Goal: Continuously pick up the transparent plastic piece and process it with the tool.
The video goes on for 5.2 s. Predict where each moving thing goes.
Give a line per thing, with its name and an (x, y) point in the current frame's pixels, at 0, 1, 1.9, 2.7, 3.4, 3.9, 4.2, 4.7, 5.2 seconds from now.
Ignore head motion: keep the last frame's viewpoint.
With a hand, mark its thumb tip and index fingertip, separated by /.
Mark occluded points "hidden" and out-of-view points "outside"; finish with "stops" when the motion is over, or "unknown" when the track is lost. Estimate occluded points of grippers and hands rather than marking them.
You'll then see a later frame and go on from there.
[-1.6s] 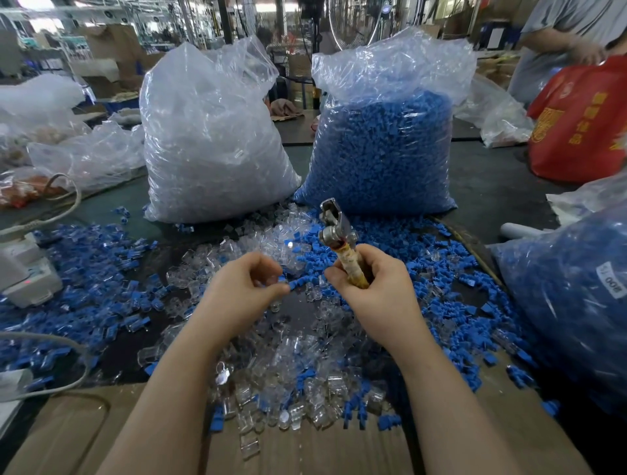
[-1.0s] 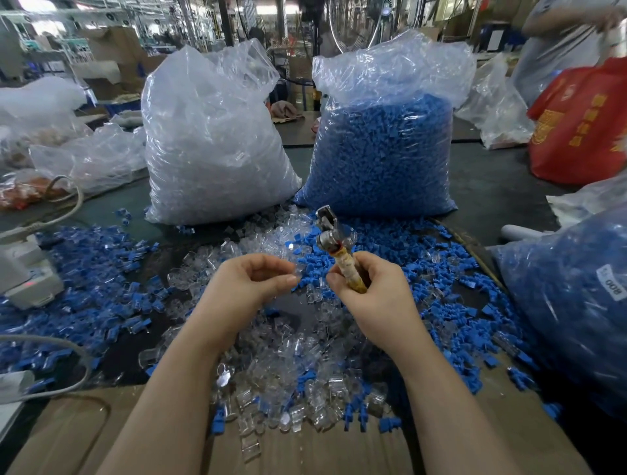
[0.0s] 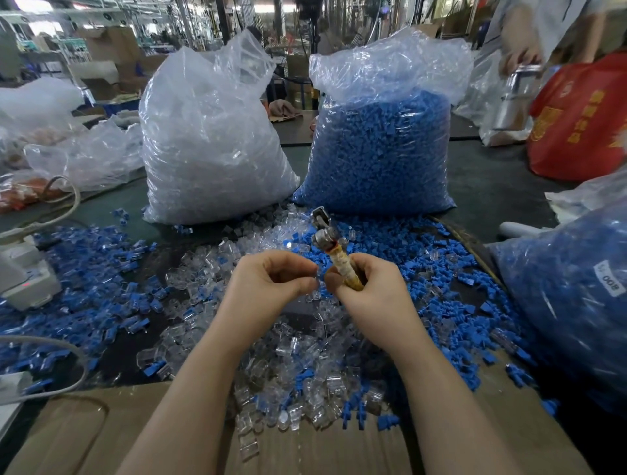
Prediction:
metal pliers with yellowish taped handles: (335, 249) (342, 244) (341, 245) (334, 252) (324, 267) (326, 267) (325, 267) (332, 264) (334, 259)
small transparent plastic piece: (317, 276) (321, 268) (320, 269) (321, 266) (294, 243) (300, 246) (301, 247) (197, 246) hidden
small blue plastic piece: (321, 277) (323, 267) (323, 267) (323, 265) (294, 242) (298, 245) (299, 247) (197, 247) hidden
left hand: (316, 285)/(316, 271) (322, 278)/(320, 260) (321, 276)/(321, 263) (318, 273)/(320, 263) (295, 252)/(283, 231) (301, 254)/(287, 229) (301, 252)/(287, 229) (195, 248)/(203, 243) (161, 246)/(167, 247)
right hand: (324, 274)/(331, 284) (327, 266)/(330, 277) (326, 268)/(336, 282) (324, 276)/(333, 283) (319, 292)/(334, 291) (330, 295)/(335, 290) (341, 299)/(340, 294) (337, 290)/(345, 289) (342, 289)/(347, 288)

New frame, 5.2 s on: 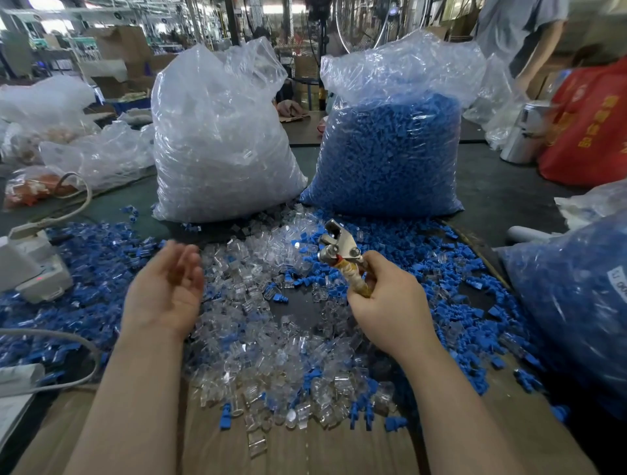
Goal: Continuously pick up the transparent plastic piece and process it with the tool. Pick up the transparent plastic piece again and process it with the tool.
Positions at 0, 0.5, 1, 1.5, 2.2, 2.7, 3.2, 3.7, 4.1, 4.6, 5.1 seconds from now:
metal pliers with yellowish taped handles: (344, 260) (340, 261) (351, 248) (355, 245) (361, 241) (363, 240) (356, 246) (361, 244) (358, 245) (367, 241) (355, 246)
small transparent plastic piece: hidden hidden hidden hidden (322, 268) (330, 275) (334, 276) (333, 270) (334, 269) (305, 249) (296, 236)
small blue plastic piece: hidden hidden (331, 271) hidden hidden hidden (339, 273) (339, 269) (340, 269) (322, 255) (304, 241)
left hand: (173, 242)/(179, 244) (281, 294)/(289, 294) (322, 277)/(327, 269) (317, 295)/(325, 277) (325, 272)/(321, 260) (327, 283)/(331, 271) (328, 284)/(336, 273) (327, 274)/(332, 269) (340, 279)/(338, 268) (316, 258)/(308, 241) (304, 248)/(291, 229)
right hand: (351, 289)/(356, 288) (345, 287)/(351, 288) (337, 268)/(349, 284) (342, 267)/(350, 279) (347, 264)/(350, 268) (344, 262)/(348, 268) (342, 270)/(345, 272) (345, 269)/(341, 264) (344, 271)/(342, 267) (346, 262)/(347, 266) (338, 265)/(345, 275)

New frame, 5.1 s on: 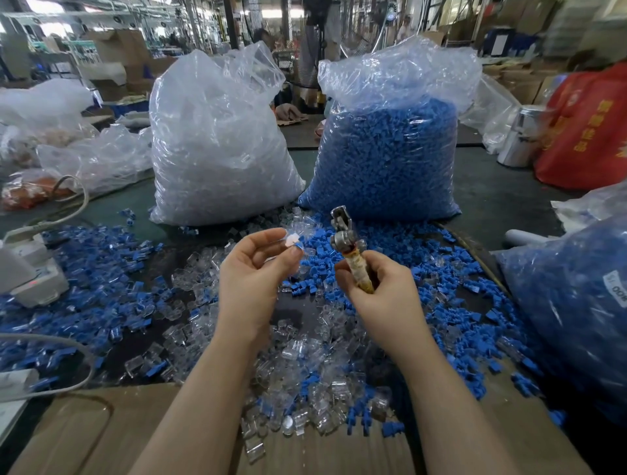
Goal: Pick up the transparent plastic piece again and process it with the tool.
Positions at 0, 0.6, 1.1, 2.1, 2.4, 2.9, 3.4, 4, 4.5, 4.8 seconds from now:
metal pliers with yellowish taped handles: (351, 250) (334, 269) (332, 269) (341, 265) (343, 265) (348, 263) (344, 263) (344, 259) stops
small transparent plastic piece: (292, 240) (302, 244) (308, 247) (212, 244) (142, 282) hidden hidden hidden hidden hidden
small blue plastic piece: (300, 245) (303, 245) (271, 245) (213, 244) (144, 282) hidden hidden hidden hidden hidden
left hand: (300, 251)/(286, 232) (304, 251)/(292, 226) (306, 255)/(293, 226) (215, 242)/(223, 239) (132, 273)/(146, 264) (299, 297)/(308, 277) (300, 288)/(307, 275) (323, 290)/(321, 276) (283, 292)/(280, 278) (306, 304)/(302, 301)
right hand: (334, 269)/(341, 279) (328, 288)/(337, 291) (329, 291)/(334, 286) (341, 288)/(346, 277) (342, 289)/(347, 280) (346, 287)/(351, 275) (339, 287)/(347, 278) (329, 279)/(340, 288) (335, 272)/(348, 286) (334, 273)/(349, 288)

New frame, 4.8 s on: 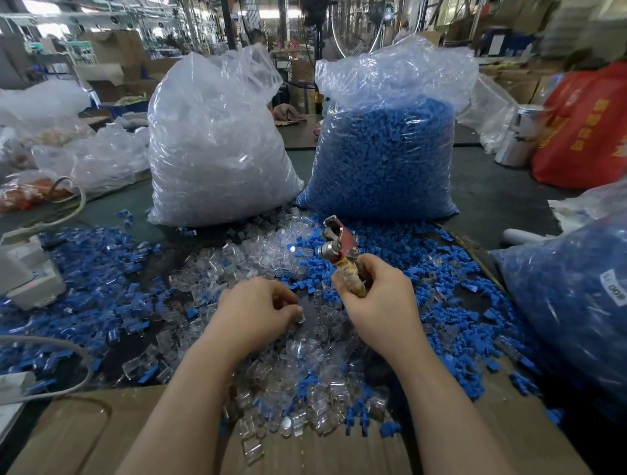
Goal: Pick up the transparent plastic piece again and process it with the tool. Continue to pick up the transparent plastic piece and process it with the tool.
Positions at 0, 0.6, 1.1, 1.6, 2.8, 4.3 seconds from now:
metal pliers with yellowish taped handles: (343, 258) (357, 247) (355, 247) (350, 251) (351, 250) (343, 254)
small transparent plastic piece: (299, 315) (302, 262) (321, 271) (324, 273) stops
left hand: (304, 304)/(300, 301) (313, 271)/(302, 260) (327, 285)/(317, 271) (327, 284)/(324, 266) (332, 277)/(328, 263) (326, 275)/(326, 264)
right hand: (332, 273)/(347, 289) (338, 263)/(347, 277) (334, 265)/(343, 277) (331, 270)/(340, 279) (333, 270)/(339, 279) (325, 273)/(329, 273)

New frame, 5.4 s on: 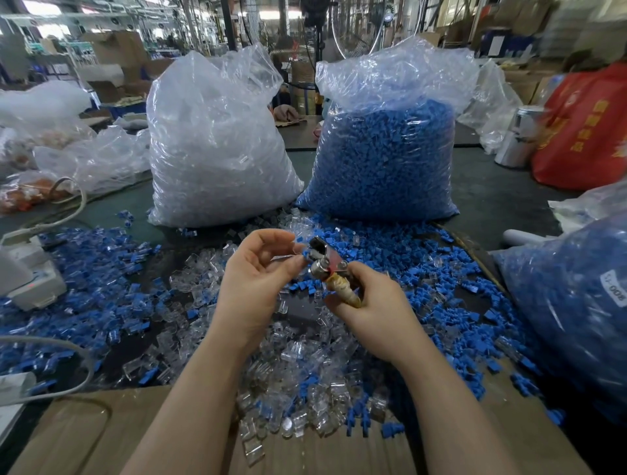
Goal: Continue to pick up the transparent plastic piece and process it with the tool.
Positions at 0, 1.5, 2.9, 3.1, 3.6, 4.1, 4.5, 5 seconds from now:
metal pliers with yellowish taped handles: (333, 273) (344, 270) (341, 271) (340, 269) (341, 262) (344, 260) stops
left hand: (306, 262)/(297, 240) (130, 279)/(146, 263) (293, 309)/(291, 293) (303, 306)/(295, 296) (325, 290)/(337, 269) (330, 290)/(317, 278) (333, 298)/(325, 279) (300, 306)/(302, 298)
right hand: (324, 298)/(331, 288) (347, 292)/(350, 290) (345, 294)/(350, 293) (343, 292)/(344, 288) (332, 284)/(334, 279) (327, 279)/(332, 283) (328, 276)/(334, 281) (335, 275)/(340, 279)

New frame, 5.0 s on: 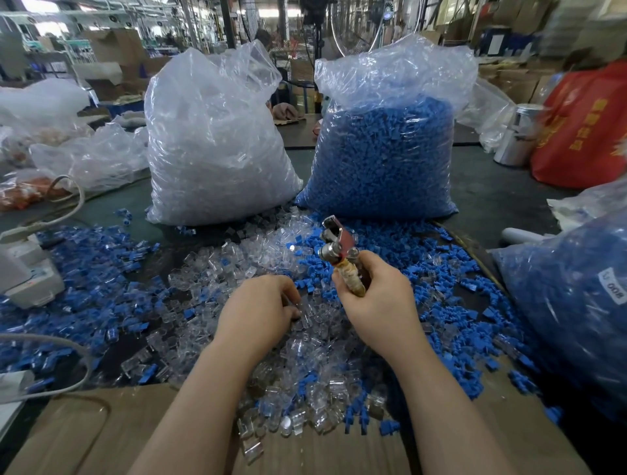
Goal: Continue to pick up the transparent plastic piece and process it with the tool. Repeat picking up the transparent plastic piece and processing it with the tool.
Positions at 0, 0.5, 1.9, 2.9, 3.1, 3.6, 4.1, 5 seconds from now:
metal pliers with yellowish taped handles: (342, 257) (356, 247) (348, 250) (348, 250) (348, 250) (347, 257) (348, 253) (337, 271)
small transparent plastic piece: hidden (311, 275) (324, 275) (324, 263) (324, 263) (304, 251) (324, 263) (314, 250)
left hand: (298, 304)/(301, 297) (317, 285)/(312, 268) (324, 286)/(326, 265) (330, 272)/(327, 253) (329, 271)/(328, 252) (314, 261)/(305, 241) (327, 269)/(326, 260) (309, 261)/(300, 235)
right hand: (333, 274)/(338, 278) (336, 267)/(336, 265) (327, 272)/(338, 268) (329, 267)/(335, 272) (328, 268)/(334, 272) (333, 278)/(336, 274) (329, 268)/(337, 277) (327, 291)/(329, 280)

